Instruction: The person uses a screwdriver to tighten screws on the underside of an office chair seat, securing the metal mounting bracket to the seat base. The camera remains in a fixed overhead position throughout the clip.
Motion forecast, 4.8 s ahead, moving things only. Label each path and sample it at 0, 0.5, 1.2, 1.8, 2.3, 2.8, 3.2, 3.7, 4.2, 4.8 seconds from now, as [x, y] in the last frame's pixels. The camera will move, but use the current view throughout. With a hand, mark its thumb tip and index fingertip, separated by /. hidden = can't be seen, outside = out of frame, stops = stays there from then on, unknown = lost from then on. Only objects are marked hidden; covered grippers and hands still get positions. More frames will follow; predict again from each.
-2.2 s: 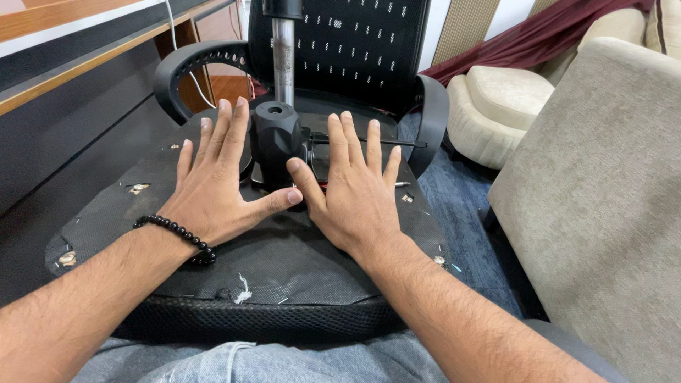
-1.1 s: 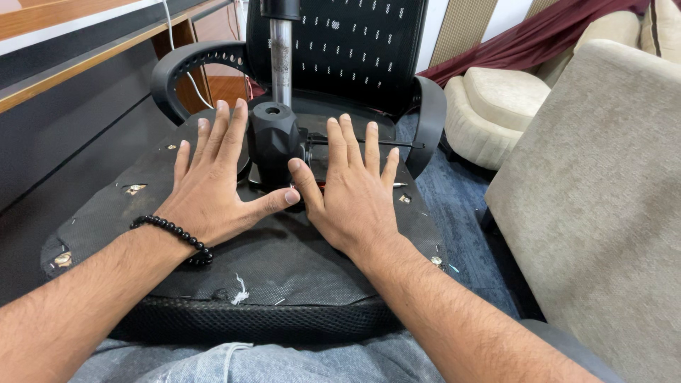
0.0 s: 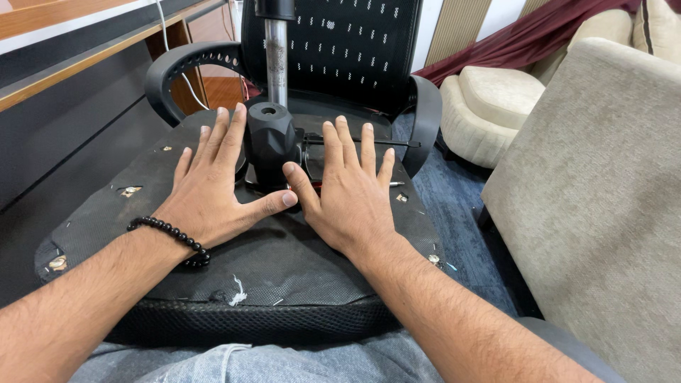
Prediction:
red and black screwdriver: [317, 184] [317, 184] [314, 185] [330, 101] [379, 145] [374, 150] [360, 134] [312, 111] [330, 118] [344, 66]
left hand: [290, 202]/[239, 111] [289, 203]/[238, 111] [295, 217]/[275, 171] [190, 131]/[228, 167] [290, 214]/[274, 187] [321, 212]/[327, 171] [327, 202]/[334, 177] [325, 186]/[322, 187] [328, 191]/[323, 195] [327, 189]/[316, 204]
right hand: [290, 171]/[334, 127] [291, 171]/[334, 130] [293, 196]/[319, 179] [309, 126]/[330, 96] [390, 132]/[400, 124] [383, 136]/[391, 127] [367, 117]/[375, 108] [336, 67]/[298, 121] [363, 52]/[324, 131] [323, 38]/[332, 51]

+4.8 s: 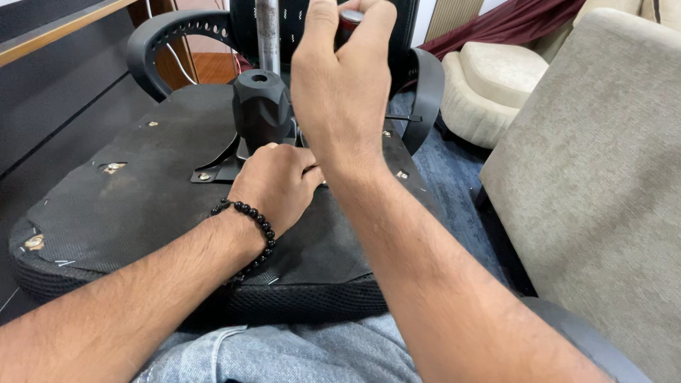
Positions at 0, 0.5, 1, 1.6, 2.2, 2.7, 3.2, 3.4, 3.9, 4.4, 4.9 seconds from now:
red and black screwdriver: [345, 32] [313, 101] [339, 98] [323, 95] [344, 95] [335, 52] [340, 100] [369, 49] [333, 69] [327, 67] [324, 74]
left hand: [323, 169]/[311, 184] [328, 168]/[324, 171] [332, 172]/[324, 175] [329, 168]/[324, 170] [333, 170]/[334, 162] [329, 170]/[326, 176] [332, 169]/[327, 170] [334, 168]/[328, 164] [330, 171]/[324, 179] [326, 174]/[322, 180] [326, 172]/[318, 184]
right hand: outside/[332, 15] [293, 9]/[298, 63] [348, 7]/[333, 68] outside/[302, 52] outside/[336, 55] [299, 9]/[320, 50] [329, 41]/[344, 64] [357, 7]/[344, 59] [369, 18]/[319, 57] [358, 20]/[311, 69] [354, 19]/[303, 72]

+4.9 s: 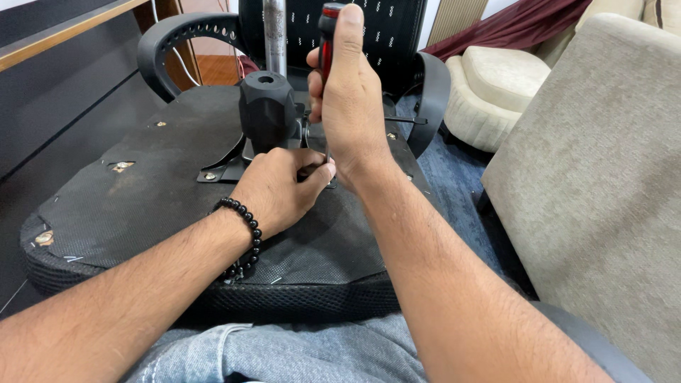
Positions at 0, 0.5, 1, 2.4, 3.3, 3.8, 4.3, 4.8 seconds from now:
red and black screwdriver: [326, 72] [318, 88] [343, 86] [322, 88] [322, 94] [333, 94] [320, 59] [331, 50]
left hand: [327, 171]/[320, 182] [329, 170]/[320, 182] [332, 170]/[327, 174] [330, 171]/[325, 168] [335, 162]/[318, 184] [333, 166]/[322, 177] [324, 164]/[319, 173] [327, 173]/[313, 185]
right hand: [355, 18]/[306, 71] outside/[308, 94] [385, 6]/[330, 84] [344, 4]/[309, 82] [336, 2]/[315, 94] [355, 6]/[325, 95] [366, 12]/[315, 86] [287, 15]/[306, 44]

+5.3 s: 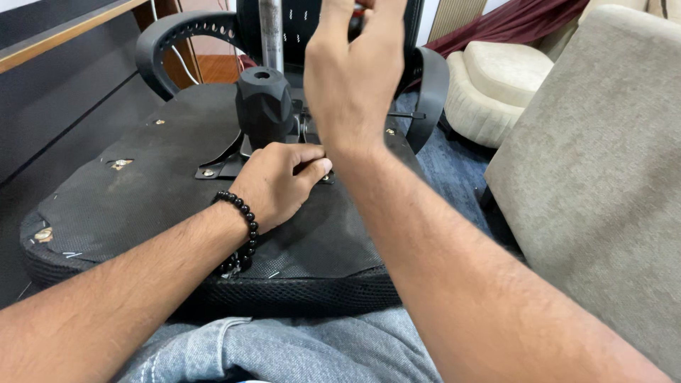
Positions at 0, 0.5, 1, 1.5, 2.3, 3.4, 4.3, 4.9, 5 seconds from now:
red and black screwdriver: [359, 11] [324, 81] [341, 82] [356, 87] [345, 84] [325, 119] [333, 91] [323, 90] [326, 89]
right hand: outside outside/[307, 20] outside/[335, 36] outside/[356, 49] outside/[340, 51] [313, 32]/[314, 38] [335, 115]/[321, 102] [324, 138]/[308, 131] [326, 136]/[309, 131]

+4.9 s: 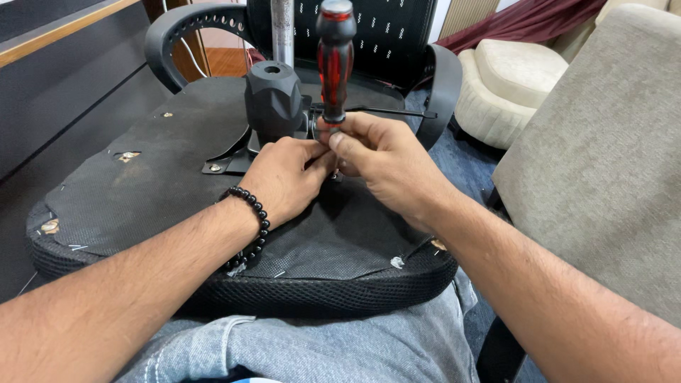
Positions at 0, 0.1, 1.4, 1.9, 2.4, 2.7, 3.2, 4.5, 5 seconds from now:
red and black screwdriver: [334, 89] [337, 88] [337, 89] [344, 89] [355, 87] [355, 86] [349, 83] [319, 91] [323, 87]
right hand: [335, 138]/[318, 130] [336, 136]/[319, 130] [330, 141]/[324, 138] [333, 140]/[335, 144] [340, 132]/[330, 140] [343, 131]/[331, 137] [337, 131]/[329, 137] [327, 138]/[323, 141] [325, 137]/[331, 131]

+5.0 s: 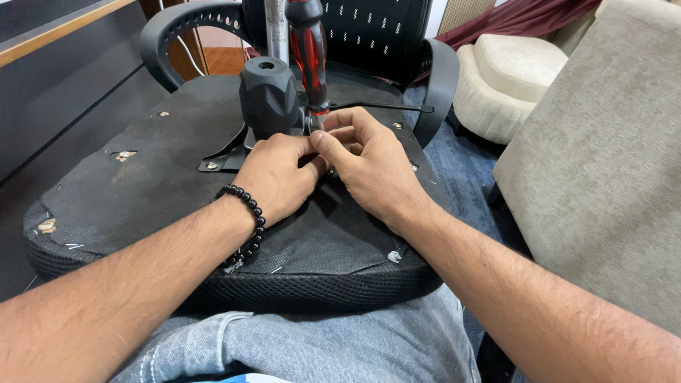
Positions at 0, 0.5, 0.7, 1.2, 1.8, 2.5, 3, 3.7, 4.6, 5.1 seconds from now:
red and black screwdriver: [315, 85] [318, 87] [321, 88] [322, 86] [316, 87] [336, 85] [342, 81] [339, 81] [351, 82] [354, 78]
right hand: [318, 136]/[324, 129] [313, 142]/[325, 136] [317, 135]/[319, 138] [325, 133]/[318, 132] [321, 133]/[313, 129] [323, 129]/[313, 126] [333, 128]/[323, 129] stops

